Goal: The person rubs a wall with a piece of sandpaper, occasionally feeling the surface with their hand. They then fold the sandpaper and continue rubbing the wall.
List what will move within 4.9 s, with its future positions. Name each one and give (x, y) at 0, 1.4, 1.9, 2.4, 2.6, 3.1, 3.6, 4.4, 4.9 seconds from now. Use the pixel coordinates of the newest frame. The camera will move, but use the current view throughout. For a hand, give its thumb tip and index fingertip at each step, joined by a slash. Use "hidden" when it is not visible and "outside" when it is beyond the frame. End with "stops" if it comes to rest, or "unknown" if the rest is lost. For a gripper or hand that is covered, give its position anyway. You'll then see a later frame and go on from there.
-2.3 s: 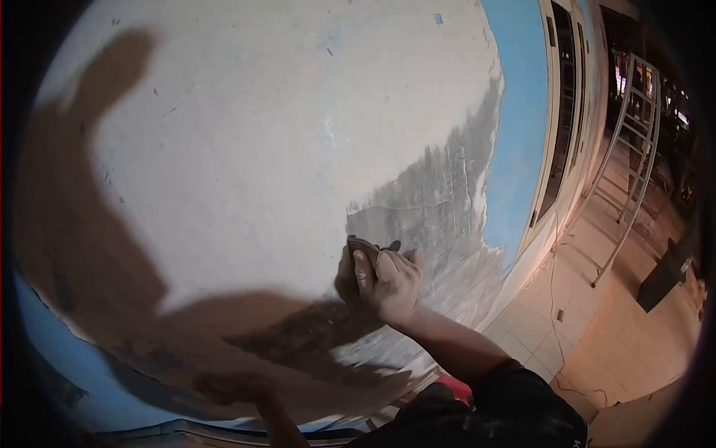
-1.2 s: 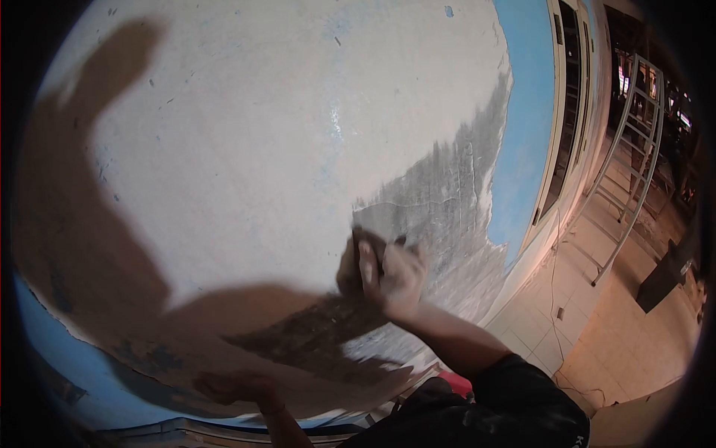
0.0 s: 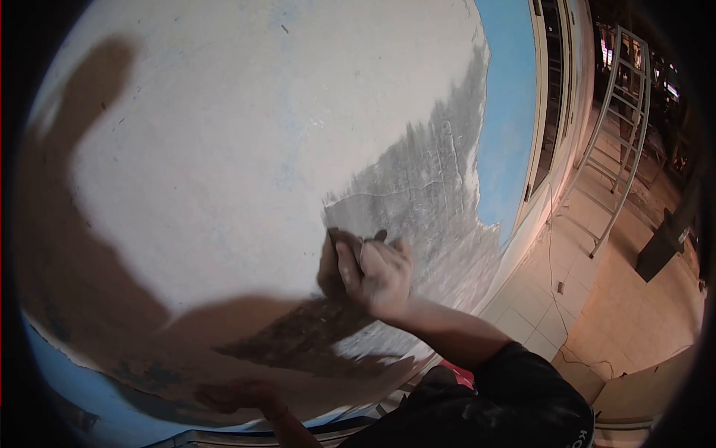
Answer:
folded brown sandpaper: (348, 248) (345, 217) (346, 250) (343, 240) (348, 253) (365, 279) (516, 320) (452, 329) (434, 333)
left hand: (229, 383)/(199, 385) (230, 384)/(198, 386) (230, 383)/(201, 386) (229, 382)/(199, 385) (229, 383)/(199, 385) (230, 380)/(199, 385) (379, 428)/(378, 417) (375, 427)/(384, 426) (365, 430)/(374, 428)
right hand: (343, 243)/(360, 265) (336, 215)/(352, 233) (340, 249)/(360, 269) (342, 233)/(358, 255) (345, 249)/(364, 272) (364, 281)/(377, 291) (519, 305)/(518, 311) (455, 327)/(446, 332) (437, 332)/(431, 336)

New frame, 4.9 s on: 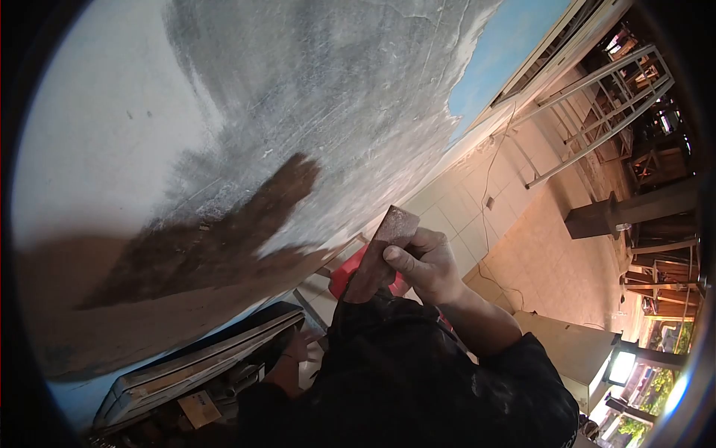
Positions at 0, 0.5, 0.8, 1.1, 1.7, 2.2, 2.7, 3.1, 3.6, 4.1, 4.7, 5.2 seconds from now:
folded brown sandpaper: (380, 252) (384, 137) (343, 79) (279, 96) (274, 85) (277, 77) (281, 91) (272, 102) (269, 102) (287, 152) (299, 118) (274, 107)
left hand: (286, 332)/(295, 330) (321, 326)/(314, 323) (290, 285)/(292, 284) (279, 308)/(274, 308) (169, 300)/(139, 324) (157, 303)/(135, 326) (153, 308)/(134, 326) (158, 309)/(139, 322) (162, 304)/(143, 321) (158, 307)/(138, 319) stops
right hand: (387, 252)/(375, 254) (383, 152)/(365, 148) (311, 107)/(327, 54) (269, 120)/(303, 108) (258, 100)/(289, 91) (246, 95)/(283, 91) (253, 104)/(290, 124) (252, 114)/(280, 138) (246, 114)/(278, 131) (280, 150)/(283, 129) (289, 124)/(298, 128) (233, 100)/(262, 124)

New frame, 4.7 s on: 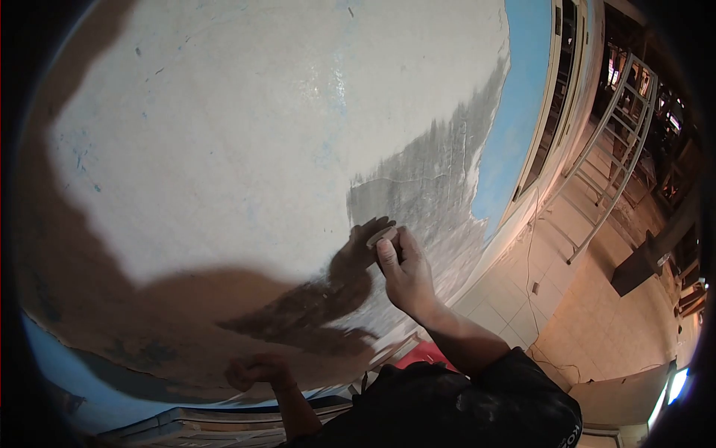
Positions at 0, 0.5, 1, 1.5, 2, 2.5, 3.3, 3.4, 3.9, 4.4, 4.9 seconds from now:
folded brown sandpaper: (383, 239) (372, 234) (372, 230) (373, 245) (372, 210) (368, 242) (378, 225) (382, 245) (391, 281) (387, 329) (373, 331)
left hand: (252, 355)/(231, 359) (255, 355)/(234, 360) (255, 356)/(234, 361) (257, 355)/(235, 359) (255, 356)/(237, 360) (256, 354)/(237, 359) (255, 356)/(235, 359) (256, 355)/(236, 359) (258, 355)/(237, 358) (381, 350)/(377, 340) (372, 345)/(371, 352)
right hand: (379, 242)/(381, 243) (353, 229)/(366, 241) (353, 219)/(363, 227) (357, 229)/(364, 235) (355, 206)/(365, 215) (351, 229)/(365, 240) (366, 223)/(379, 232) (367, 232)/(378, 240) (377, 281)/(389, 283) (387, 319)/(389, 322) (458, 329)/(462, 335)

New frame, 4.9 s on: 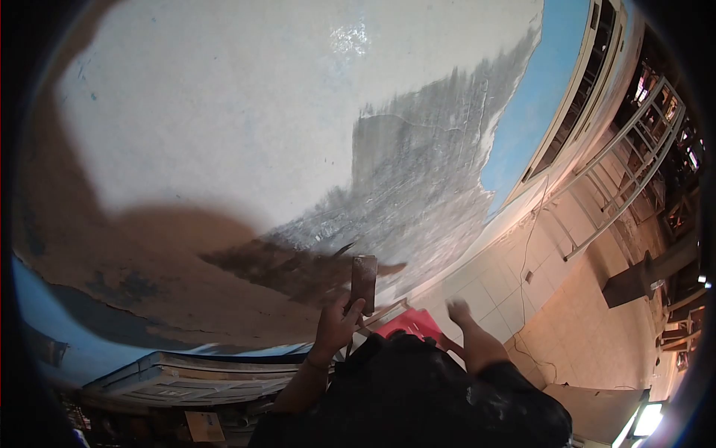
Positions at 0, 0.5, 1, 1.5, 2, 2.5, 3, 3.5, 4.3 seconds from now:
folded brown sandpaper: (364, 284) (367, 274) (387, 272) (389, 220) (371, 177) (372, 172) (373, 153) (372, 168) (370, 175)
left hand: (361, 299)/(359, 307) (364, 295)/(365, 296) (376, 288)/(379, 283) (286, 313)/(276, 307) (193, 299)/(158, 312) (194, 306)/(164, 312) (192, 308)/(165, 311) (191, 307)/(165, 311) (220, 295)/(179, 308)
right hand: (449, 300)/(452, 307) (398, 279)/(391, 280) (394, 271)/(395, 258) (390, 210)/(380, 203) (359, 168)/(376, 173) (361, 158)/(369, 163) (360, 138)/(368, 142) (356, 152)/(367, 163) (356, 162)/(366, 177)

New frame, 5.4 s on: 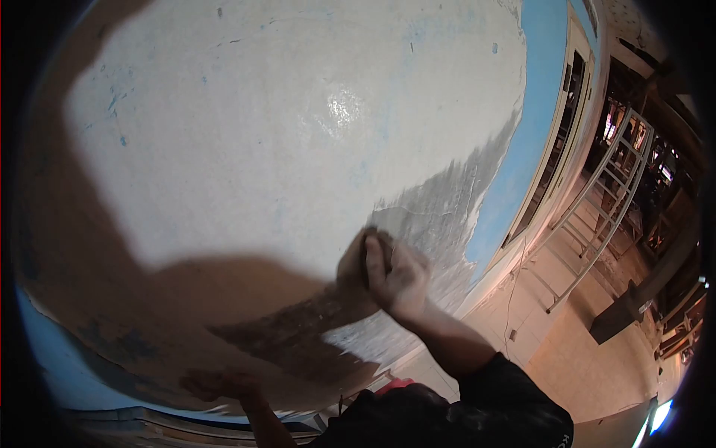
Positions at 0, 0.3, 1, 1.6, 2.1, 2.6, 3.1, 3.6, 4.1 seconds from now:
folded brown sandpaper: (377, 253) (382, 231) (382, 231) (376, 249) (385, 230) (377, 256) (383, 235) (380, 249) (377, 236)
right hand: (369, 237)/(381, 253) (370, 217)/(382, 233) (371, 219)/(375, 219) (369, 235)/(379, 251) (371, 216)/(381, 233) (369, 242)/(370, 241) (372, 225)/(383, 242) (367, 233)/(382, 254) (372, 221)/(384, 243)

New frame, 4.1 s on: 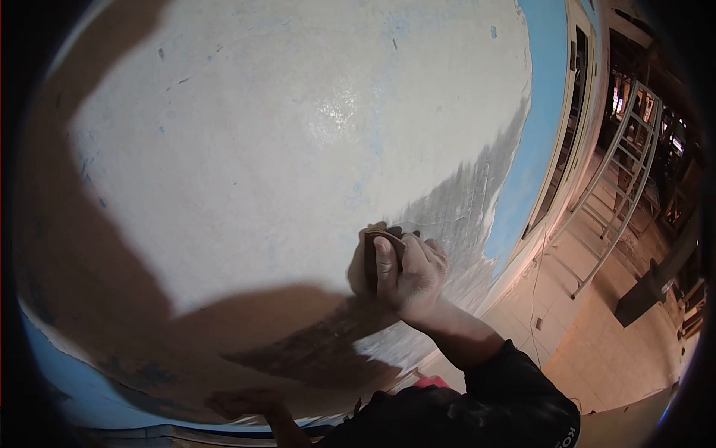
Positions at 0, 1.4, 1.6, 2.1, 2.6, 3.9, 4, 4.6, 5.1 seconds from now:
folded brown sandpaper: (384, 254) (386, 264) (385, 278) (381, 282) (396, 238) (380, 280) (379, 281) (399, 242) (381, 282)
right hand: (377, 240)/(392, 261) (381, 245)/(395, 268) (377, 258)/(389, 276) (375, 269)/(391, 287) (386, 220)/(402, 249) (377, 258)/(390, 280) (375, 268)/(388, 289) (392, 224)/(403, 251) (376, 263)/(390, 283)

